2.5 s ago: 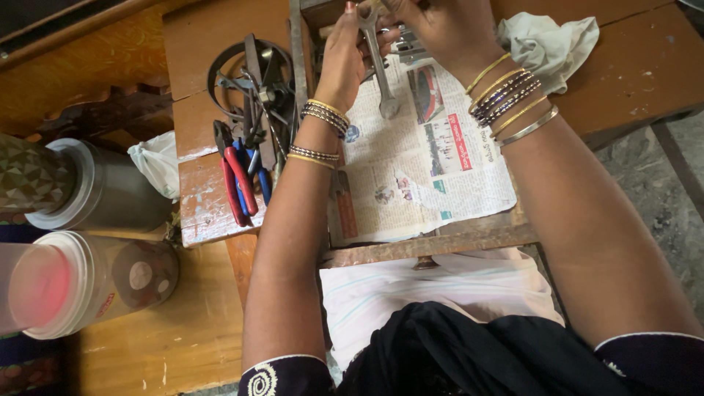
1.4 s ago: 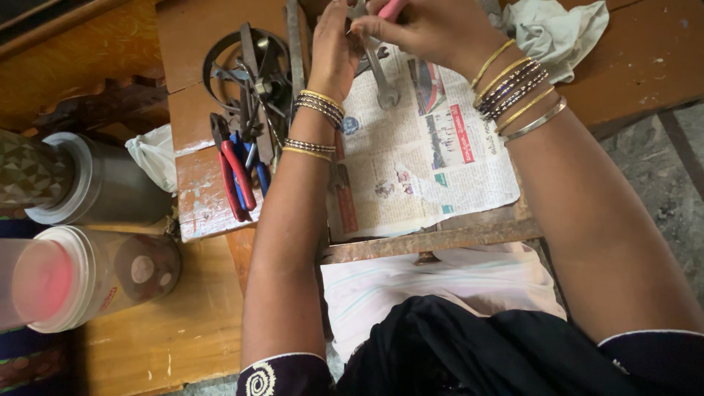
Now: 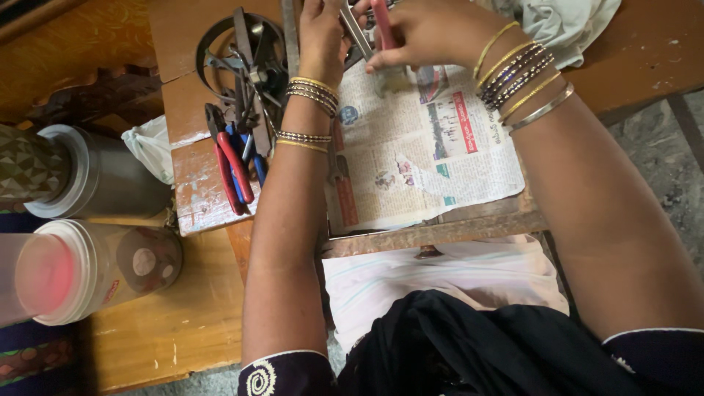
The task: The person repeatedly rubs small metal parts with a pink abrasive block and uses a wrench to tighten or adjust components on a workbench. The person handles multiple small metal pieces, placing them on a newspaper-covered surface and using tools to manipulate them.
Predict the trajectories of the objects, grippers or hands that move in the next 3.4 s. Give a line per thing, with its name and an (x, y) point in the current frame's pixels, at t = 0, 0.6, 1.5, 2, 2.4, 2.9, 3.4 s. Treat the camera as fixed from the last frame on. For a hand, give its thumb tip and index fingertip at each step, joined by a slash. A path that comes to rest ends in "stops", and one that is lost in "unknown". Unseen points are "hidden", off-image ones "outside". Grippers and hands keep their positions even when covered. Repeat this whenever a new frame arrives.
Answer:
right hand: (370, 69)/(391, 50) (365, 61)/(381, 43) (361, 60)/(371, 48) stops

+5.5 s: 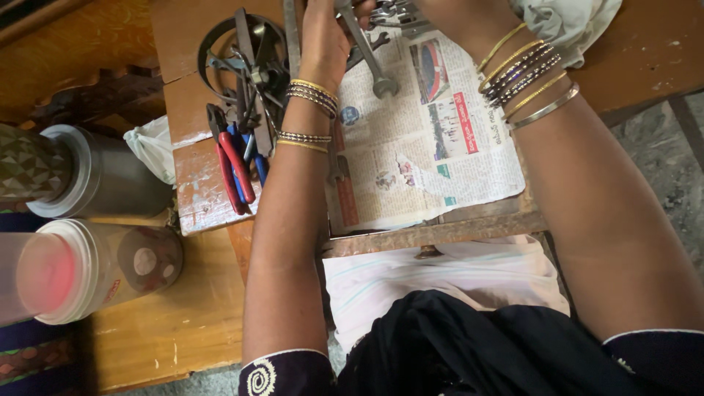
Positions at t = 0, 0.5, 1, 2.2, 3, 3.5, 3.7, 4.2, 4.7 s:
silver open-ended wrench: (362, 42) (368, 60) (365, 62) (366, 60) (364, 60) (369, 57) stops
pink-handled brush: hidden hidden (379, 3) (382, 13) (389, 31) (390, 33) (390, 41) (386, 52) (389, 45)

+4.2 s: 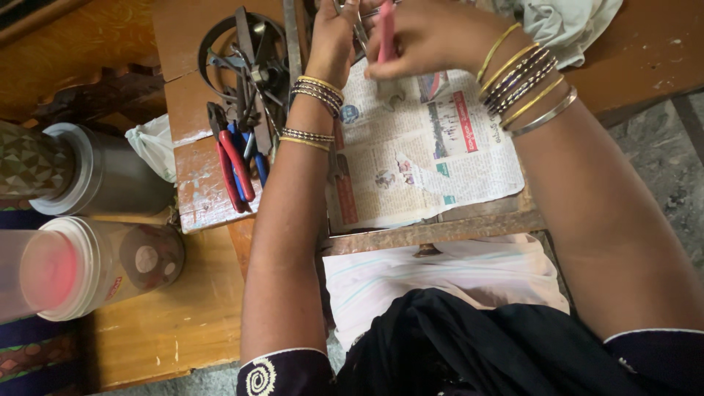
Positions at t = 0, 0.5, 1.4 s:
right hand: (372, 78)/(377, 66) (379, 69)/(387, 54) (372, 70)/(379, 61)

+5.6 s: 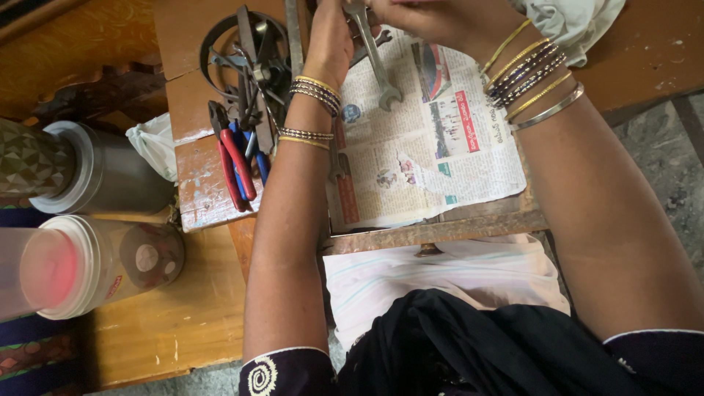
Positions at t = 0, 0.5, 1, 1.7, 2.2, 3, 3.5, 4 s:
pink-handled brush: hidden hidden (414, 10) (407, 34) (411, 20) (419, 11) (423, 16) (417, 13)

